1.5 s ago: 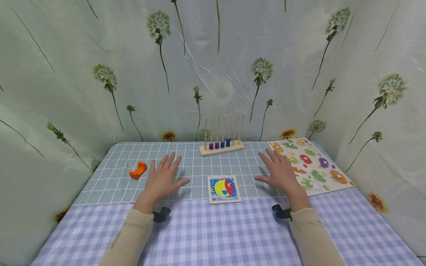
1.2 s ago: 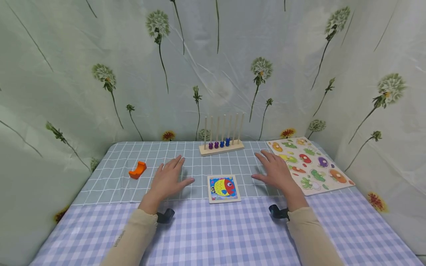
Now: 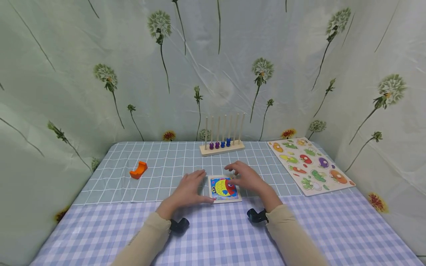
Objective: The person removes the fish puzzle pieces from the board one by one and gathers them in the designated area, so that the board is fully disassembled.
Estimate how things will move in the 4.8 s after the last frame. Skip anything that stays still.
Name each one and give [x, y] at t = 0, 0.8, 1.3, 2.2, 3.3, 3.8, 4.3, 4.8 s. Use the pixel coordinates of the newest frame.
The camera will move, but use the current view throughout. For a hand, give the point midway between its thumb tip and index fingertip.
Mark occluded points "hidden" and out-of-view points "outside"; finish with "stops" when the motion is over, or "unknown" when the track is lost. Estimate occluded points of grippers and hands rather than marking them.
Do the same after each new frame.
right hand: [224, 178] [214, 182] stops

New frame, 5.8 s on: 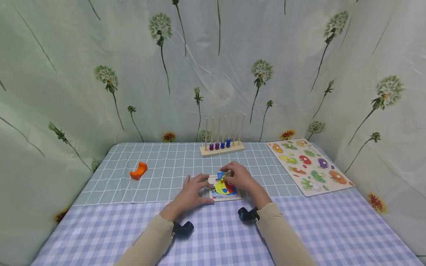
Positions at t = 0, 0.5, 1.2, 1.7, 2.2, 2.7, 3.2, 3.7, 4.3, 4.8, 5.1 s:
blue puzzle piece: [221, 175] [228, 172] [236, 171] [241, 170] stops
right hand: [220, 176] [227, 172] [236, 171] [241, 170] [243, 170] [243, 170] [242, 169] [242, 169] [239, 168] [233, 168] [229, 171]

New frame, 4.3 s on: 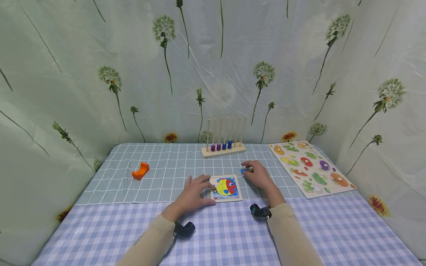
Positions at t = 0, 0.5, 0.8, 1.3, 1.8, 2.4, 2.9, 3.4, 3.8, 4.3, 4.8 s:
right hand: [241, 169] [235, 170] [231, 172] [225, 176] [221, 179] stops

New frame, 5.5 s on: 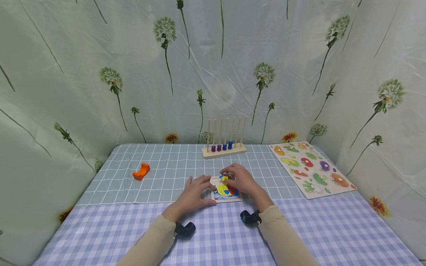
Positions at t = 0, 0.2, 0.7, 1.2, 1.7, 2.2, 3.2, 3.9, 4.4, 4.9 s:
yellow and blue puzzle piece: [224, 178] [225, 177] [229, 174] [233, 173] [238, 171] [244, 169] [253, 169] stops
right hand: [220, 179] [221, 178] [225, 175] [230, 173] [235, 171] [242, 169] [252, 169] stops

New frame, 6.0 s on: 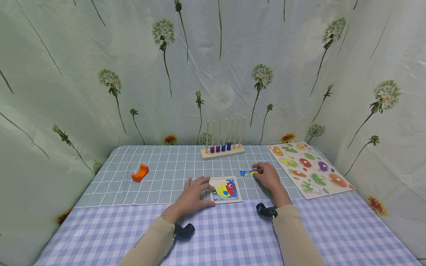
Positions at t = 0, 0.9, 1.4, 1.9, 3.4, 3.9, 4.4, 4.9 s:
right hand: [252, 172] [243, 170] [236, 174] [231, 180] [227, 186] stops

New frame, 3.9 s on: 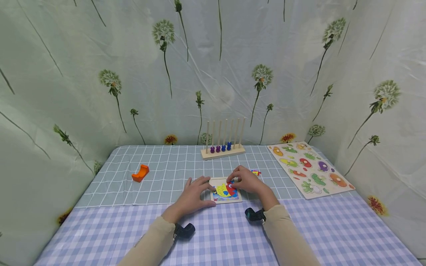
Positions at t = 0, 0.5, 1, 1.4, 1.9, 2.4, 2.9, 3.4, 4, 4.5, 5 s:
red and blue puzzle piece: [231, 183] [231, 183] [231, 183] [231, 183] [231, 181] [233, 178] [237, 176] [241, 173] [246, 171] [251, 169] [256, 168]
right hand: [227, 186] [227, 185] [228, 186] [227, 186] [226, 184] [228, 181] [232, 178] [236, 176] [242, 173] [248, 172] [253, 170]

